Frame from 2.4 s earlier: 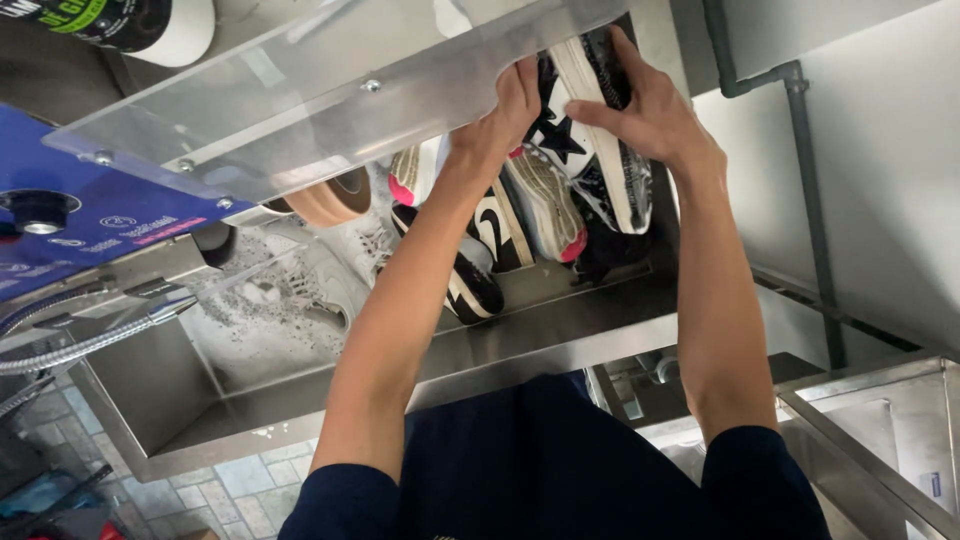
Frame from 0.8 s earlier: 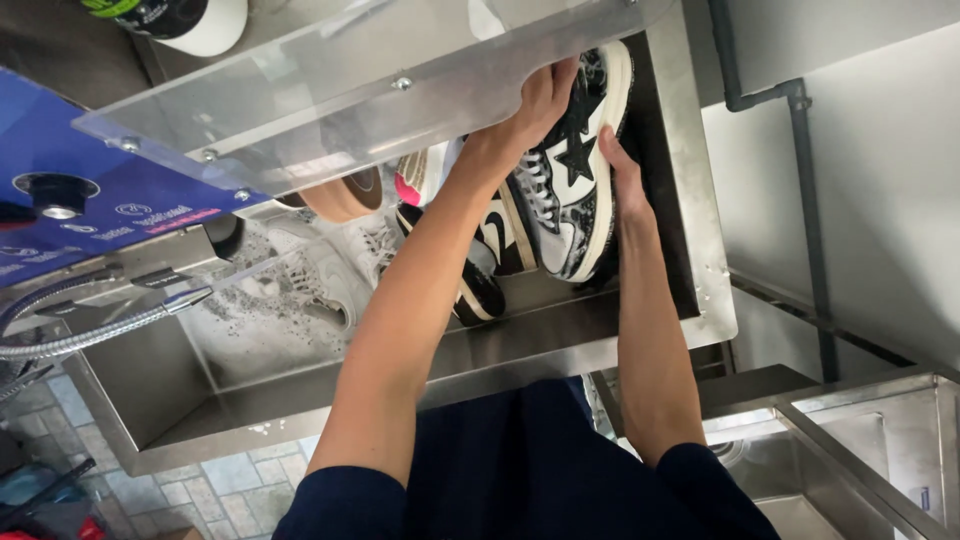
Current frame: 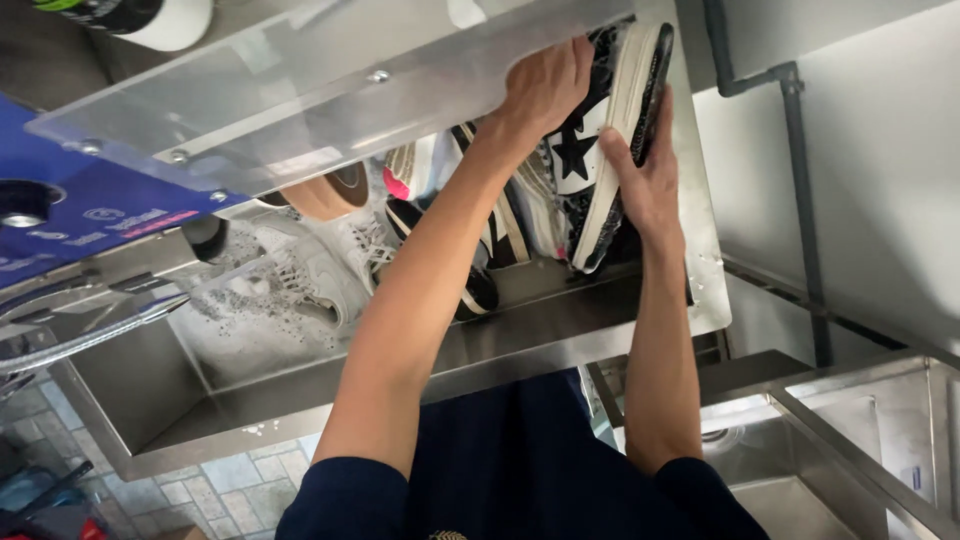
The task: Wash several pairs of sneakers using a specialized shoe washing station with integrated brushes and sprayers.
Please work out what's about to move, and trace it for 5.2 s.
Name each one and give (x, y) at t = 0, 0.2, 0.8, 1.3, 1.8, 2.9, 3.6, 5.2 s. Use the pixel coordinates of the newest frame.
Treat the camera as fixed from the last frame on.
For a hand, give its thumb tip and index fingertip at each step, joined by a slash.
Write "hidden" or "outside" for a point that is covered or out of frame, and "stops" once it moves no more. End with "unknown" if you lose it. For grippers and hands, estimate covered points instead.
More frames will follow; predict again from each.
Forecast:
black and white sneaker with star logo: (603, 147) (617, 142) (613, 111) (607, 106) (609, 137) (591, 163) (557, 188) (596, 132)
left hand: (578, 54)/(571, 38) (581, 48)/(577, 24) (536, 42)/(524, 27) (531, 63)/(525, 46) (570, 45)/(559, 47) (553, 56)/(537, 51) (493, 113)/(494, 81) (523, 107)/(517, 97)
right hand: (604, 132)/(668, 86) (614, 131)/(692, 65) (583, 72)/(624, 16) (599, 51)/(615, 31) (601, 55)/(595, 66) (613, 75)/(593, 80) (563, 134)/(607, 110) (581, 94)/(605, 59)

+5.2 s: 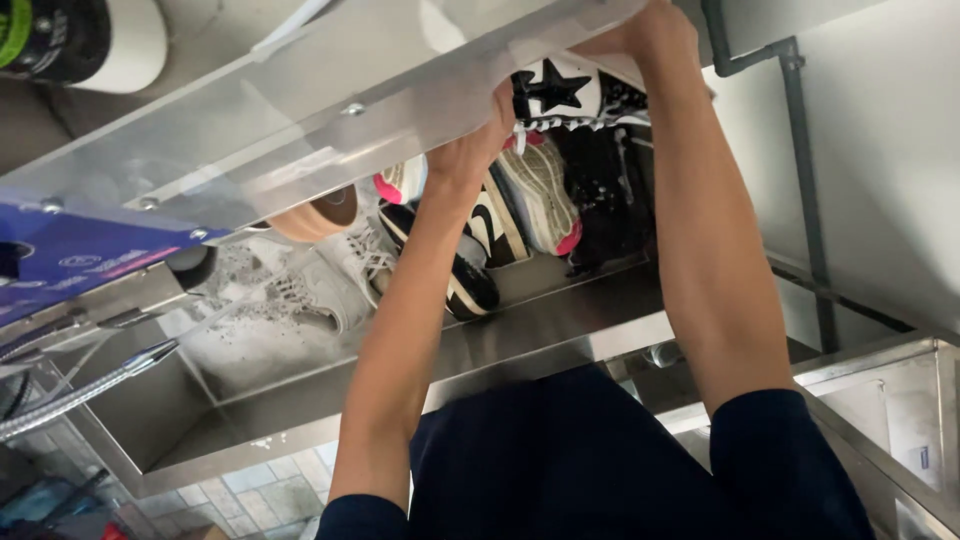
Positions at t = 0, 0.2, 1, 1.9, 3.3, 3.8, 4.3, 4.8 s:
black and white sneaker with star logo: (578, 93) (574, 93) (588, 37) (605, 36) (567, 107) (610, 81) (622, 88) (605, 136)
left hand: (497, 71)/(490, 61) (492, 97)/(487, 78) (486, 110)/(419, 91) (501, 115)/(411, 74) (491, 185)/(498, 145) (550, 144)/(572, 109) (606, 126)/(553, 52) (647, 56)/outside

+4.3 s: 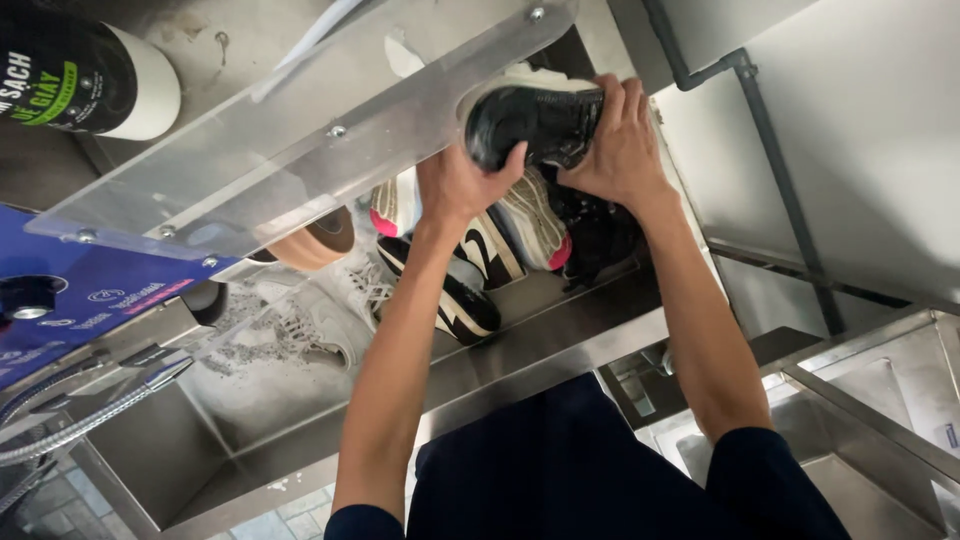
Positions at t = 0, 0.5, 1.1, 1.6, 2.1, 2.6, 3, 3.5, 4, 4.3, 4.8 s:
black and white sneaker with star logo: (537, 120) (536, 162) (532, 171) (534, 163) (531, 171) (557, 153) (576, 141) (570, 141) (582, 147) (568, 150) (568, 164)
left hand: (526, 152)/(473, 96) (552, 93)/(501, 41) (503, 95)/(508, 61) (477, 72)/(472, 54) (490, 76)/(481, 55) (514, 66)/(505, 48) (505, 60)/(498, 39) (506, 64)/(498, 39) (540, 61)/(548, 31) (503, 63)/(493, 43) (517, 70)/(506, 49)
right hand: (563, 164)/(605, 75) (529, 227)/(564, 172) (555, 206)/(527, 210) (561, 172)/(545, 180) (570, 175)/(532, 181) (585, 176)/(580, 158) (574, 173)/(636, 123) (555, 176)/(620, 131) (590, 186)/(617, 146) (603, 162)/(586, 167) (596, 150)/(535, 177)

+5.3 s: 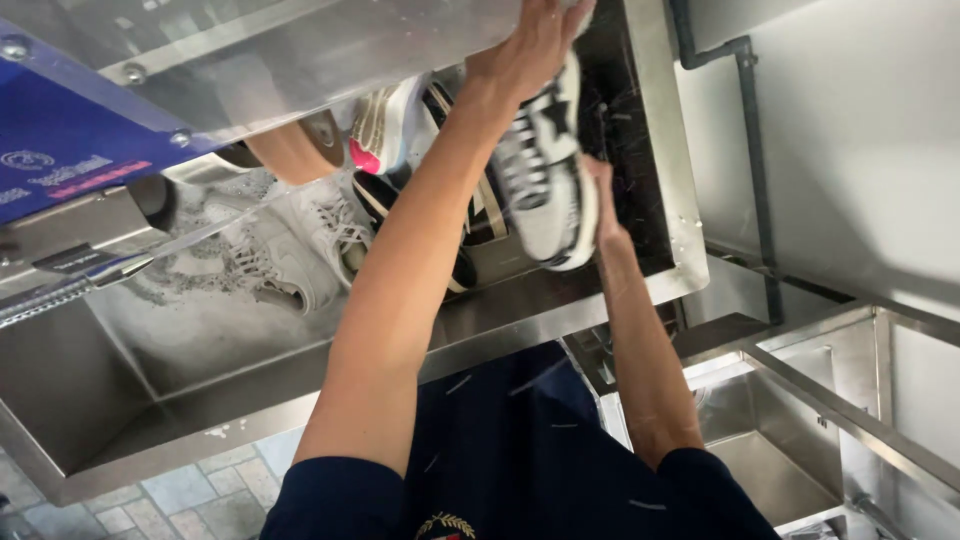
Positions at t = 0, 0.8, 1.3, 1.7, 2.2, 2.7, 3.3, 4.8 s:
black and white sneaker with star logo: (547, 150) (602, 127) (598, 95) (600, 98) (606, 102) (632, 205) (534, 321) (428, 334)
left hand: (544, 31)/outside (557, 24)/outside (579, 4)/outside (566, 8)/outside (566, 15)/outside (618, 26)/outside (474, 280)/(459, 213) unknown
right hand: (604, 157)/(548, 161) (622, 166)/(581, 160) (613, 131)/(624, 108) (610, 136)/(642, 97) (592, 155)/(664, 108) (670, 230)/(616, 213) (591, 352)/(465, 323) (443, 344)/(432, 333)

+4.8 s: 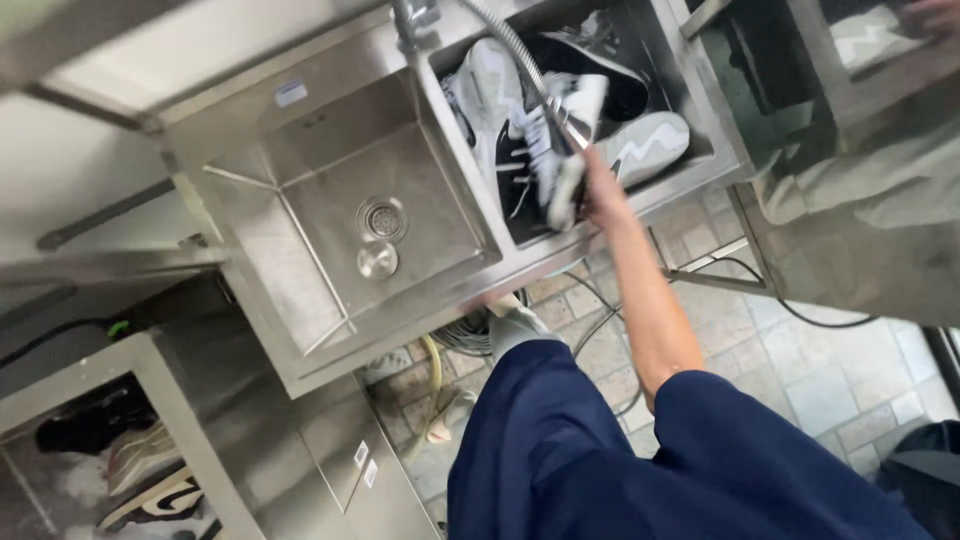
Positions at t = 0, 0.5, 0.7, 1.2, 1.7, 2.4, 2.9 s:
black and white sneaker with star logo: (561, 150) (604, 124) (622, 120) hidden hidden hidden hidden
black sneaker with cream swoosh: outside outside outside outside outside (321, 134) (260, 186)
right hand: (592, 142)/(568, 146) (585, 138)/(606, 150) (615, 139)/(659, 131) outside (158, 163)/(123, 87) (315, 185)/(308, 162) (299, 176)/(314, 161)

